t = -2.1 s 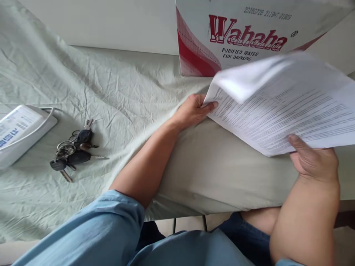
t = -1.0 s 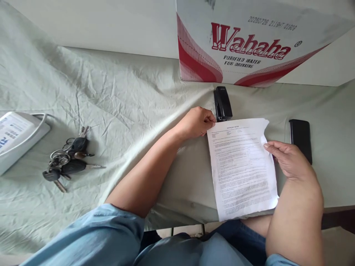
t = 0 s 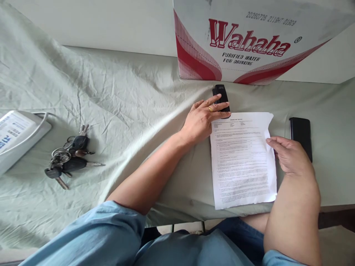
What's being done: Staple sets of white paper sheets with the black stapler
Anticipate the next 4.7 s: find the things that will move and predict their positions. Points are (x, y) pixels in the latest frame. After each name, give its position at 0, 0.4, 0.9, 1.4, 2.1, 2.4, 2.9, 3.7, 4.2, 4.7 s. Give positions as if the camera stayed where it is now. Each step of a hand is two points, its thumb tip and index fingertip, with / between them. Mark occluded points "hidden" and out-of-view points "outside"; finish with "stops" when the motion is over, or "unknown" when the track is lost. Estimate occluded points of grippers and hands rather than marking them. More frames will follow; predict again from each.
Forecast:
stack of white printed paper sheets: (243, 159) (242, 158) (245, 148) (244, 138) (238, 139) (241, 139) (239, 140) (237, 138) (237, 122) (260, 86)
black stapler: (222, 100) (221, 101) (217, 91) stops
left hand: (206, 120)/(230, 117) (210, 118)/(228, 115) (213, 88)/(216, 106) (224, 107)/(211, 112) (216, 90)/(214, 94) (212, 83)/(213, 93) (222, 96)/(214, 103) (221, 92)/(215, 105) (206, 79)/(205, 89) (193, 72)/(197, 75)
right hand: (260, 141)/(265, 141) (258, 140)/(261, 141) (269, 139)/(268, 134) (269, 133)/(276, 131) (267, 129)/(277, 128) (276, 130)/(284, 129) (276, 125)/(286, 128) (274, 125)/(284, 129) (275, 129)/(276, 123) (262, 136)/(281, 117)

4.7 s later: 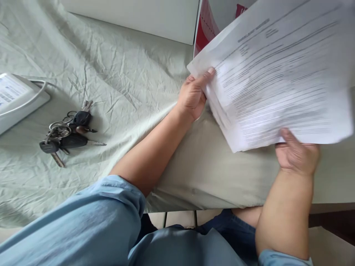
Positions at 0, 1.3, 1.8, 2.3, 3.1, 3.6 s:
stack of white printed paper sheets: (275, 81) (289, 110) (263, 120) (243, 162) (243, 155) (243, 153)
black stapler: (232, 81) (232, 81) (232, 81) (232, 81) (232, 81) (233, 95)
right hand: (269, 131)/(287, 115) (279, 138)/(296, 126) (294, 139)/(299, 136) (271, 133)/(270, 142) (266, 127)/(267, 132) (266, 126)/(267, 133)

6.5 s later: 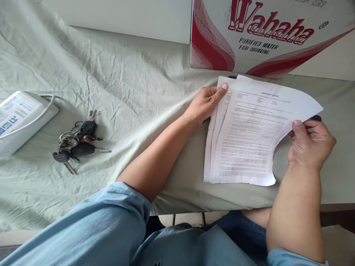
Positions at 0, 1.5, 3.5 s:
stack of white printed paper sheets: (251, 130) (253, 111) (276, 106)
left hand: (235, 84)/(227, 91) (230, 73)/(224, 81) (222, 78)/(207, 94)
right hand: (291, 120)/(299, 125) (295, 122)/(290, 115) unknown

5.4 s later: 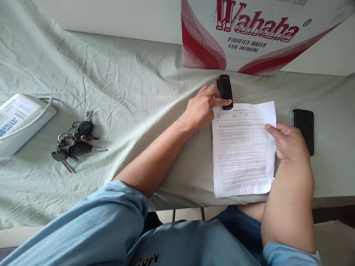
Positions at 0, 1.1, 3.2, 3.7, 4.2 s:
stack of white printed paper sheets: hidden (244, 140) (246, 129) (242, 129) (238, 127)
black stapler: (225, 92) (225, 80) (225, 80) (225, 80) hidden
left hand: (213, 107)/(229, 103) (229, 104)/(209, 106) (227, 83)/(210, 108) unknown

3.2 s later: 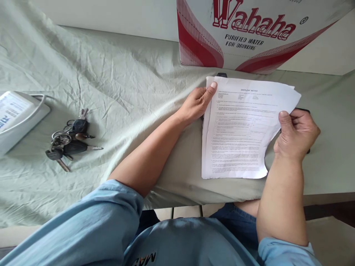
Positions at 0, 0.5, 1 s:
stack of white printed paper sheets: (243, 127) (239, 128) (235, 125)
right hand: (279, 111)/(282, 115) (275, 109)/(278, 116) (266, 112)/(280, 105)

